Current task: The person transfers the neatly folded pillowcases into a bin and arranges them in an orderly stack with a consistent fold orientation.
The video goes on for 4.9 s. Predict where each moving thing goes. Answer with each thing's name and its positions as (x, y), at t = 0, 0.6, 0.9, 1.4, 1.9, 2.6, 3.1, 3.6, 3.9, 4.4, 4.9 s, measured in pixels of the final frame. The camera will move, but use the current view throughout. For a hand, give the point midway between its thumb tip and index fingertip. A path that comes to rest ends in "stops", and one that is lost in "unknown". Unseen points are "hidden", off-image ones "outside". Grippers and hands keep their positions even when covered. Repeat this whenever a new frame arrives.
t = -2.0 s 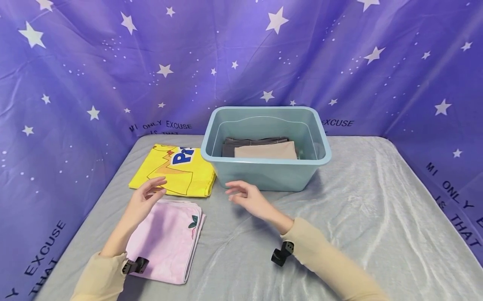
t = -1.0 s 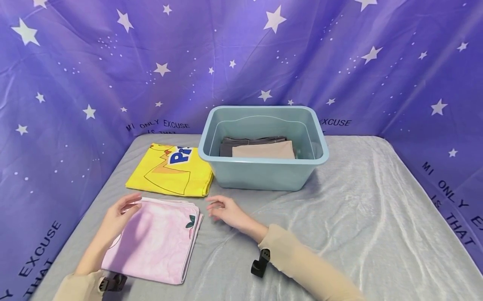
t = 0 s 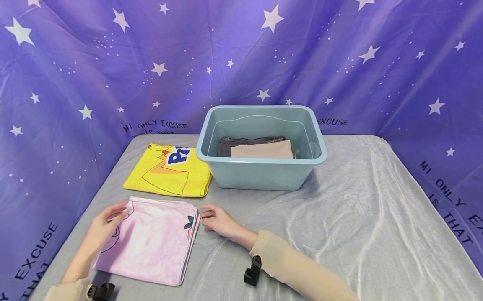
pink folded pillowcase: (149, 240) (149, 240) (149, 240) (148, 239) (148, 239) (149, 239) (149, 237) (150, 234) (152, 230) (153, 226) (154, 220)
left hand: (127, 209) (122, 213) (121, 216) (120, 218) (121, 221) (124, 220) (123, 219) (120, 216) (118, 214) (116, 210) (114, 205)
right hand: (202, 215) (202, 218) (201, 220) (199, 224) (195, 225) (194, 228) (193, 227) (194, 222) (195, 216) (196, 210) (196, 202)

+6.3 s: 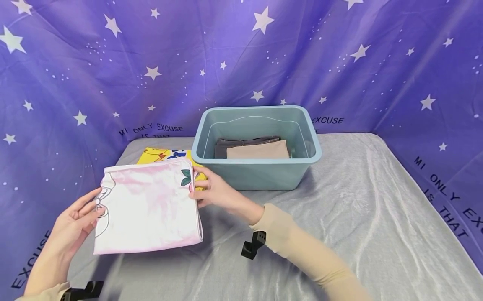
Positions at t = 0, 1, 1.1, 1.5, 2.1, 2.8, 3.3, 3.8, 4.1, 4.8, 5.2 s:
pink folded pillowcase: (149, 207) (163, 184) (167, 182) (179, 177) (199, 168) (218, 160) (230, 152) (240, 145) (245, 141) (251, 132) (254, 129)
left hand: (103, 201) (119, 177) (123, 175) (136, 168) (156, 158) (176, 147) (188, 138) (200, 131) (206, 128) (213, 118) (217, 115)
right hand: (193, 181) (208, 159) (212, 158) (225, 154) (246, 147) (265, 141) (278, 134) (288, 127) (290, 123) (295, 113) (296, 110)

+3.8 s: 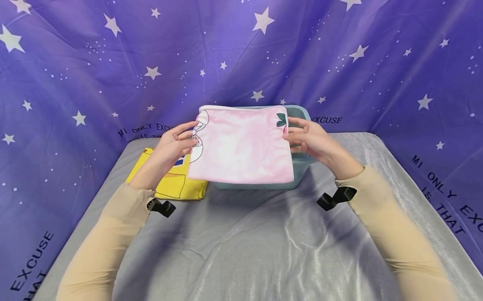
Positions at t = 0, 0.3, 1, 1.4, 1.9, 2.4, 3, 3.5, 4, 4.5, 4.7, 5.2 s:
pink folded pillowcase: (241, 145) (246, 141) (252, 131) (255, 128) (257, 127) (259, 129) (256, 131) (257, 132) (254, 146) stops
left hand: (201, 131) (207, 128) (214, 118) (218, 114) (222, 115) (223, 118) (223, 120) (223, 121) (221, 116) (222, 121) (220, 123) (210, 129)
right hand: (288, 126) (291, 123) (295, 113) (297, 110) (297, 109) (297, 112) (293, 114) (295, 116) (289, 113) (286, 117) (283, 120) (276, 129)

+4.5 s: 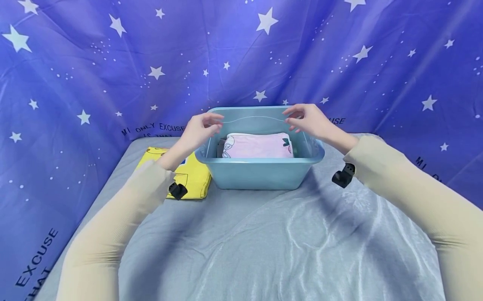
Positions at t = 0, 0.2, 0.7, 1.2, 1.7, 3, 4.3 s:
left hand: (224, 121) (223, 123) (213, 128) (204, 135) (195, 143) (175, 165) (165, 172)
right hand: (288, 117) (285, 120) (279, 130) (273, 143) (267, 153) (238, 186) (220, 193)

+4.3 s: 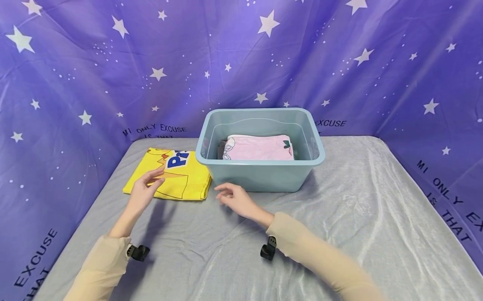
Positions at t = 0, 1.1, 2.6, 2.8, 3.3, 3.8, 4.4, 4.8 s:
left hand: (165, 173) (156, 175) (142, 171) (141, 172) (140, 176) (139, 178) stops
right hand: (220, 194) (213, 193) (207, 187) stops

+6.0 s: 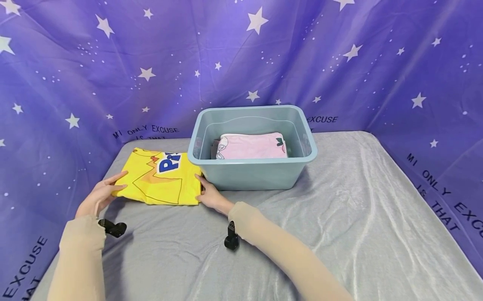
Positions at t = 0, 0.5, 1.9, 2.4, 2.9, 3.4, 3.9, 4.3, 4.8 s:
yellow folded pillowcase: (160, 177) (157, 180) (142, 185) (136, 180) (136, 173) (149, 162) (172, 152) (189, 145) (209, 140)
left hand: (130, 179) (127, 178) (101, 190) (91, 187) (84, 181) (93, 169) (119, 156) (139, 147) (161, 140)
right hand: (198, 187) (193, 184) (183, 185) (182, 178) (182, 171) (197, 160) (221, 150) (238, 144) (258, 139)

